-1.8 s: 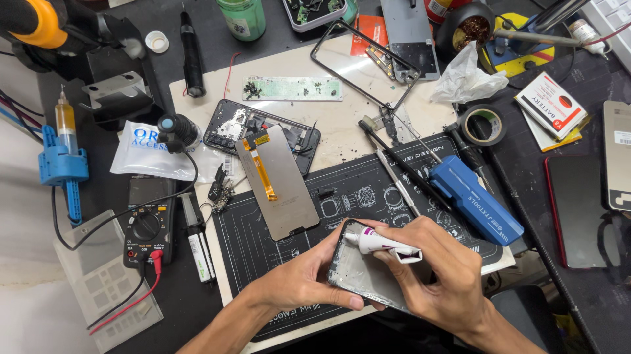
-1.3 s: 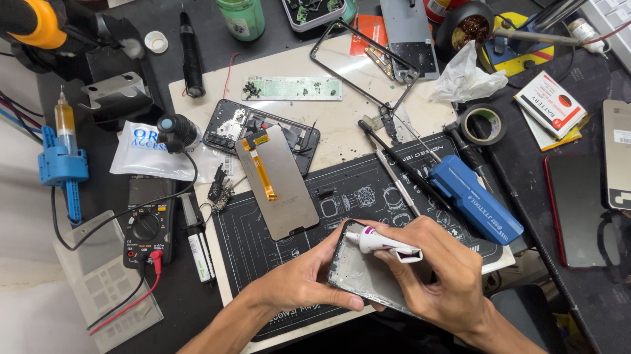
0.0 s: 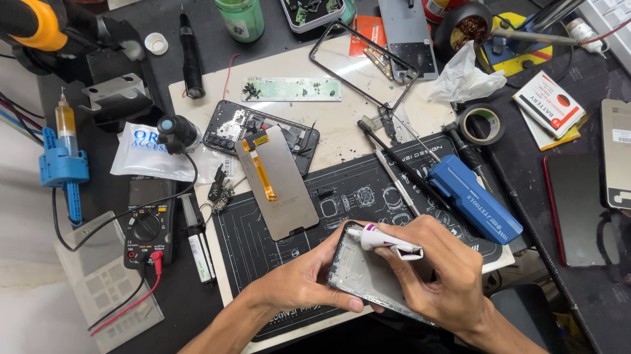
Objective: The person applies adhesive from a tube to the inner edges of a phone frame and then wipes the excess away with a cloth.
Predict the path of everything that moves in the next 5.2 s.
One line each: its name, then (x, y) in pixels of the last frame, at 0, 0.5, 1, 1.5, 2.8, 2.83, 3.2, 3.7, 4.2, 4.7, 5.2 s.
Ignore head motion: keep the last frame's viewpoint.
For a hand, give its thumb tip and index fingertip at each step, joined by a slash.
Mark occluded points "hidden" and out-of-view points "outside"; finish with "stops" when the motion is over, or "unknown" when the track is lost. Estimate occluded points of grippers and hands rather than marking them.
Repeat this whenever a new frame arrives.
left hand: (360, 307)/(372, 221) (359, 308)/(374, 225) (361, 309)/(372, 223) (361, 310)/(374, 225) (359, 310)/(368, 222) (359, 311)/(368, 222) (361, 313)/(376, 235) (359, 313)/(374, 233) (362, 313)/(375, 231) (362, 313)/(368, 221) (362, 314)/(374, 230)

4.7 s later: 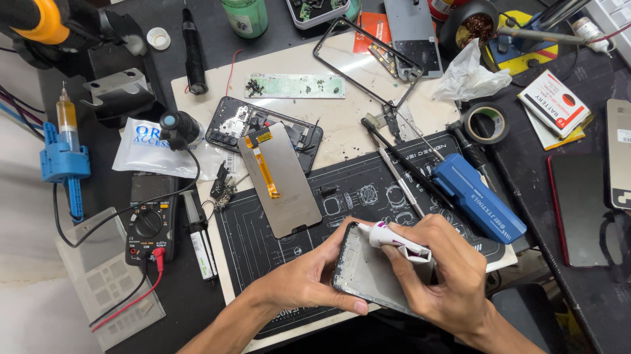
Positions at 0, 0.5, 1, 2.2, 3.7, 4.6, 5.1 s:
grey phone frame with black edges: (384, 275) (384, 275) (384, 270) (424, 261) (373, 236) (376, 239) (375, 240)
white and purple adhesive tube: (394, 240) (394, 241) (406, 240) (493, 176) (364, 277) stops
left hand: (364, 310)/(370, 217) (364, 311)/(376, 226) (366, 310)/(381, 227) (399, 298)/(400, 219) (351, 198)/(391, 218) (353, 202)/(390, 221) (353, 204)/(390, 223)
right hand: (387, 245)/(394, 222) (387, 245)/(394, 224) (400, 243)/(403, 225) (509, 182)/(480, 175) (359, 279)/(361, 257) stops

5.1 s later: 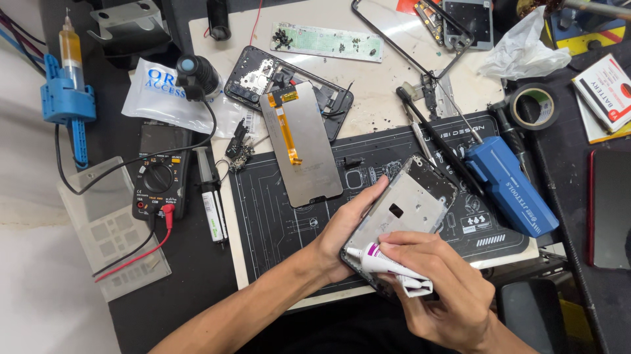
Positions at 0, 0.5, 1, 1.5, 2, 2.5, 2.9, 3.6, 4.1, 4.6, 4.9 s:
white and purple adhesive tube: (389, 265) (391, 263) (393, 262) (394, 260) (396, 259) (398, 258) (398, 259) (401, 254) stops
right hand: (381, 267)/(388, 243) (387, 264)/(391, 242) (386, 264)/(392, 242) (388, 262)/(395, 240) (389, 262)/(396, 240) (390, 260)/(398, 239) (391, 260)/(400, 239) (393, 257)/(403, 236) stops

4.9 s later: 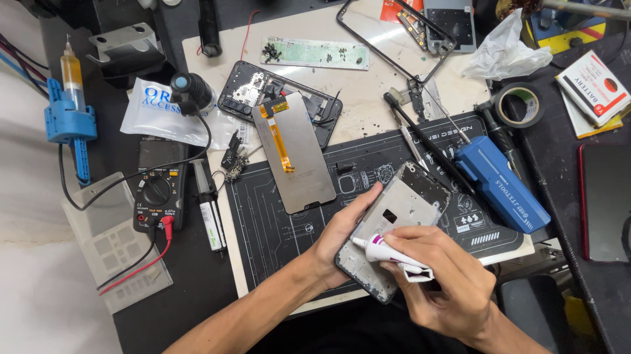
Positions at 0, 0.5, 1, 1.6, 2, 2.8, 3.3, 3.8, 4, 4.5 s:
grey phone frame with black edges: (391, 226) (391, 227) (390, 228) (391, 228) (391, 228) (377, 254) stops
white and purple adhesive tube: (391, 254) (394, 251) (396, 250) (397, 248) (396, 250) (393, 264) (388, 270) (385, 268) (385, 269) (389, 264)
left hand: (373, 188)/(408, 206) (375, 188)/(406, 205) (375, 188)/(406, 204) (374, 189)/(407, 205) (374, 188)/(407, 205) (369, 183)/(415, 193) (367, 180)/(413, 186) stops
right hand: (385, 257)/(393, 234) (387, 255)/(394, 232) (388, 254)/(397, 231) (389, 253)/(399, 230) (390, 253)/(399, 230) (392, 273)/(391, 247) (377, 275)/(385, 251) (377, 272)/(384, 248) (376, 273)/(383, 249) (380, 269)/(388, 244)

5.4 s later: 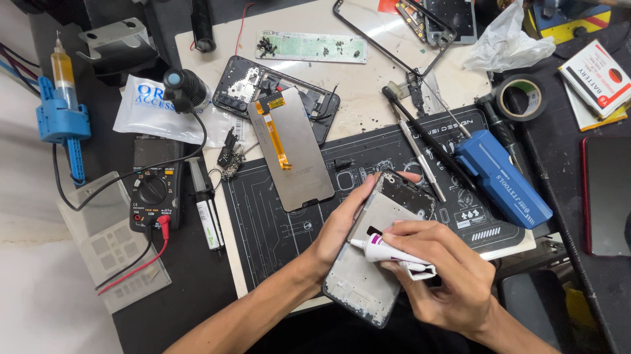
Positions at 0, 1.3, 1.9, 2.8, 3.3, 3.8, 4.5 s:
white and purple adhesive tube: (391, 255) (393, 253) (395, 247) (398, 242) (399, 240) (397, 245) (400, 238)
right hand: (386, 259)/(391, 235) (387, 256)/(393, 232) (388, 253)/(395, 230) (390, 248)/(398, 225) stops

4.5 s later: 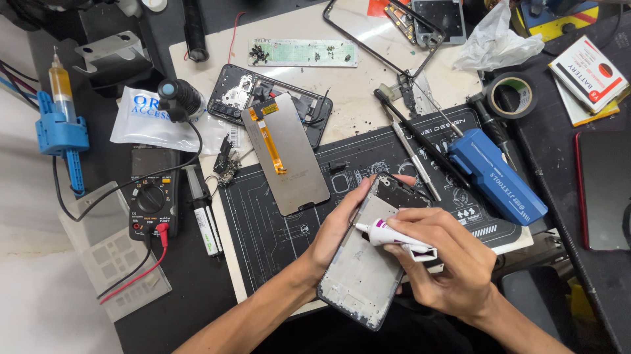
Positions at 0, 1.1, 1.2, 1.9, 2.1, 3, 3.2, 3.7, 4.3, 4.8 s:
grey phone frame with black edges: (373, 252) (368, 262) stops
white and purple adhesive tube: (394, 237) (405, 224) (406, 224) (401, 229) (401, 230) (399, 233) (398, 236) (397, 239) (396, 242) (393, 246)
left hand: (364, 179)/(410, 185) (363, 178)/(406, 194) (363, 179)/(405, 195) (364, 180)/(408, 197) (365, 180)/(409, 196) (364, 182)/(406, 198) (364, 181)/(408, 197) (367, 180)/(410, 195) (364, 183)/(406, 197) (369, 179)/(411, 192)
right hand: (388, 243)/(396, 222) (398, 228)/(409, 213) (397, 230)/(409, 213) (394, 233)/(405, 216) (394, 234)/(404, 217) (391, 239)/(402, 218) (390, 240)/(401, 220) (389, 243)/(399, 222) (387, 245)/(396, 225) (387, 250)/(395, 227)

